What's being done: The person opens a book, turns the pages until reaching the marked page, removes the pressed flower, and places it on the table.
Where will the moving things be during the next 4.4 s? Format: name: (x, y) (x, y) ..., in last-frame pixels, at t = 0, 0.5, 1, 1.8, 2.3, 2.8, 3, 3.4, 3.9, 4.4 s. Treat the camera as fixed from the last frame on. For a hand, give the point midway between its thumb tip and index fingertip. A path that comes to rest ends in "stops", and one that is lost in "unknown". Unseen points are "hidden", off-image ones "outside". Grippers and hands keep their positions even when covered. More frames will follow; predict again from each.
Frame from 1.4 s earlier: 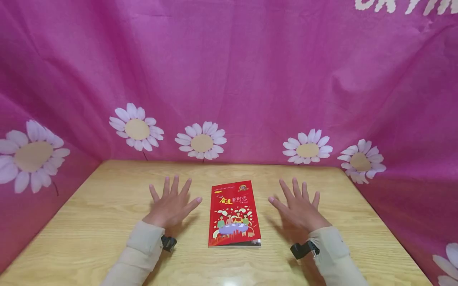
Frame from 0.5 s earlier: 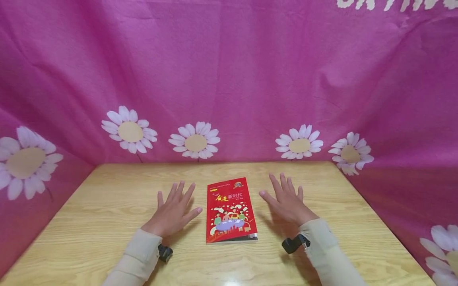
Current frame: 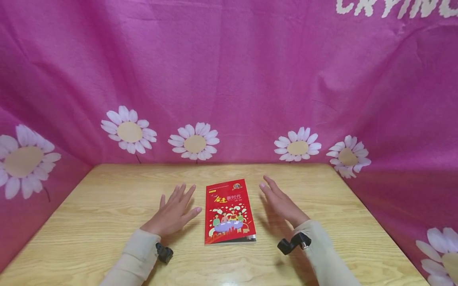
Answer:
red paperback book: (229, 212) (229, 212) (229, 212) (229, 212) (232, 208) (230, 208) (229, 207) (227, 209) (227, 212) (212, 210)
left hand: (202, 195) (207, 201) (211, 210) (214, 208) unknown
right hand: (264, 178) (262, 179) (259, 179) (260, 179) (266, 180) (261, 181) (255, 182) (245, 182) (224, 188) (205, 197)

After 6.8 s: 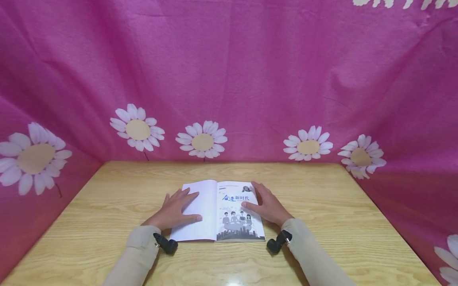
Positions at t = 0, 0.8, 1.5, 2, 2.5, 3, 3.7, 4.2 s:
right hand: (249, 190) (247, 192) (257, 188) (256, 186) (245, 188) (227, 198) (214, 203) unknown

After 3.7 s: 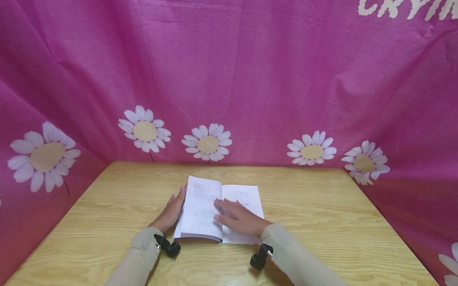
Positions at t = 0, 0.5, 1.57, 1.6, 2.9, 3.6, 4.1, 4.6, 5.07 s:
left hand: (192, 183) (197, 189) (205, 199) stops

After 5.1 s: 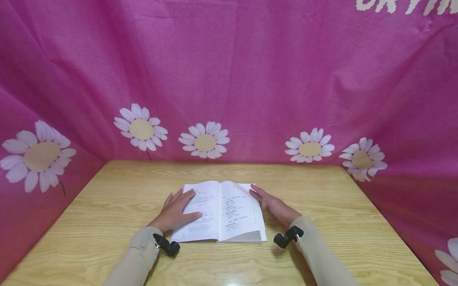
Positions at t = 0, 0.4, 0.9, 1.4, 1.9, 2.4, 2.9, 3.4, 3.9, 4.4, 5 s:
right hand: (258, 193) (258, 190) (252, 188) (245, 192) (228, 193) (218, 198) (213, 203) unknown

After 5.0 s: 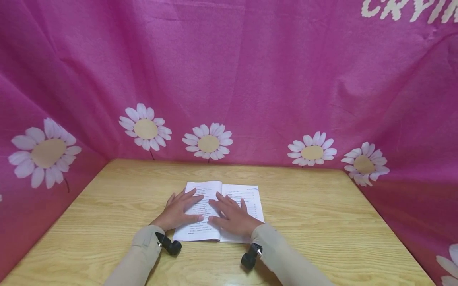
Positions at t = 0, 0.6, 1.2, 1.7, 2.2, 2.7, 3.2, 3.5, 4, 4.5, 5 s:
right hand: (214, 205) (239, 198) (247, 200) (247, 201) (247, 200) (251, 191) (253, 195) (258, 192) (242, 198) (224, 198) (215, 206)

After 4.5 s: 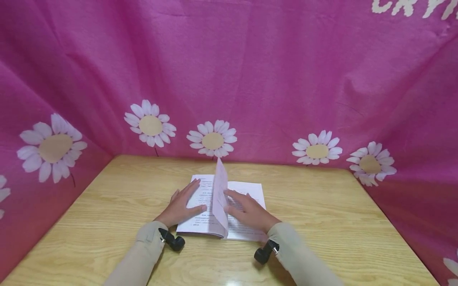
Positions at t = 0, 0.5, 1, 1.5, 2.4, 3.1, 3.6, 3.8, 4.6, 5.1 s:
left hand: (207, 189) (197, 178) (202, 181) (205, 189) (207, 192) (209, 195) (208, 196) (209, 197) stops
right hand: (228, 196) (218, 203) (216, 204) (214, 203) (246, 196) (254, 199) unknown

